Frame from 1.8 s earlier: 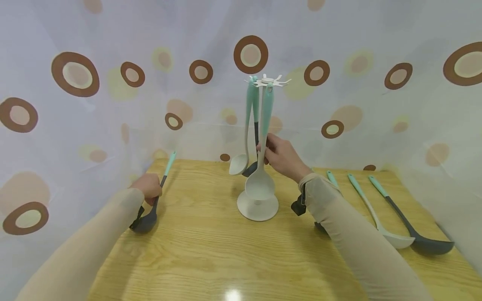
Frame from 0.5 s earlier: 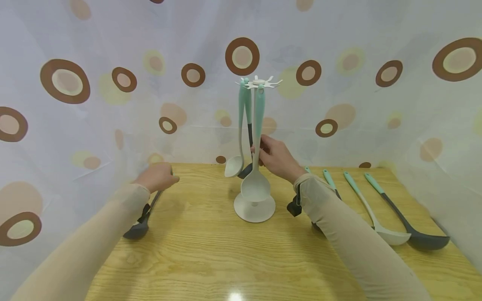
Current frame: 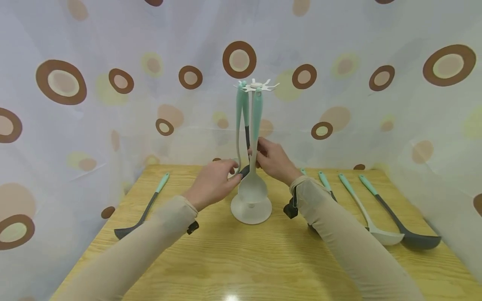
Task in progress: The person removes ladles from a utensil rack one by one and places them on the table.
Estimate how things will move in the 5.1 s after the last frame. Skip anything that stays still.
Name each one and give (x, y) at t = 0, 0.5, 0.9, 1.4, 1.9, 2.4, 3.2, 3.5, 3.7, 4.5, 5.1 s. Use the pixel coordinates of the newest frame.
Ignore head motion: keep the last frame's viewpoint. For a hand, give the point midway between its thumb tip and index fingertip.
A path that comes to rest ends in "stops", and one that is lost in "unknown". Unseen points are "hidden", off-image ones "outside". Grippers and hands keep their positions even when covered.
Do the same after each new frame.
white ladle with mint handle: (254, 154) (254, 154) (255, 154) (243, 153) (203, 162) (182, 177) (178, 205) (177, 207) (176, 208) (173, 210) (170, 210)
left hand: (244, 172) (259, 168) (262, 170) (249, 172) (208, 175) (189, 185) (181, 205) (180, 211) (181, 212) (175, 230) (177, 226)

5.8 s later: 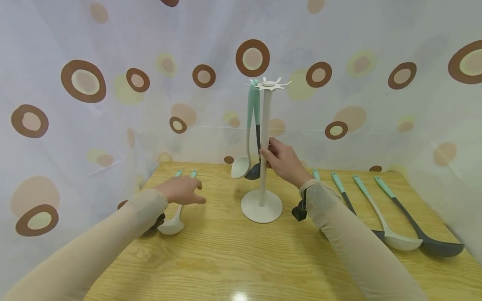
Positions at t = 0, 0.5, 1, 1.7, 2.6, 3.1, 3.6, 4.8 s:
white ladle with mint handle: (248, 136) (248, 136) (246, 138) (238, 141) (207, 185) (206, 195) (205, 202) (209, 213)
left hand: (211, 194) (249, 151) (254, 147) (248, 152) (216, 186) (212, 191) (209, 198) (251, 161)

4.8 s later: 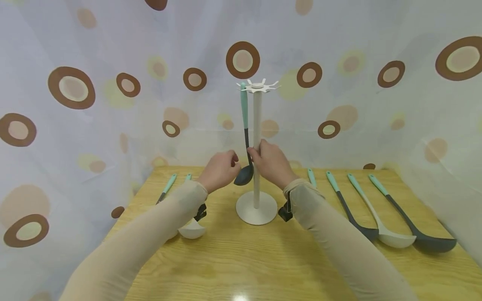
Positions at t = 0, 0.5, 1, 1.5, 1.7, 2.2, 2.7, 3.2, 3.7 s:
dark ladle with mint handle: (246, 139) (246, 141) (249, 143) (245, 139) (239, 139) (226, 166) (222, 185) (218, 192) (221, 201)
left hand: (244, 163) (256, 145) (258, 147) (255, 143) (250, 143) (236, 166) (230, 182) (227, 186) (229, 193)

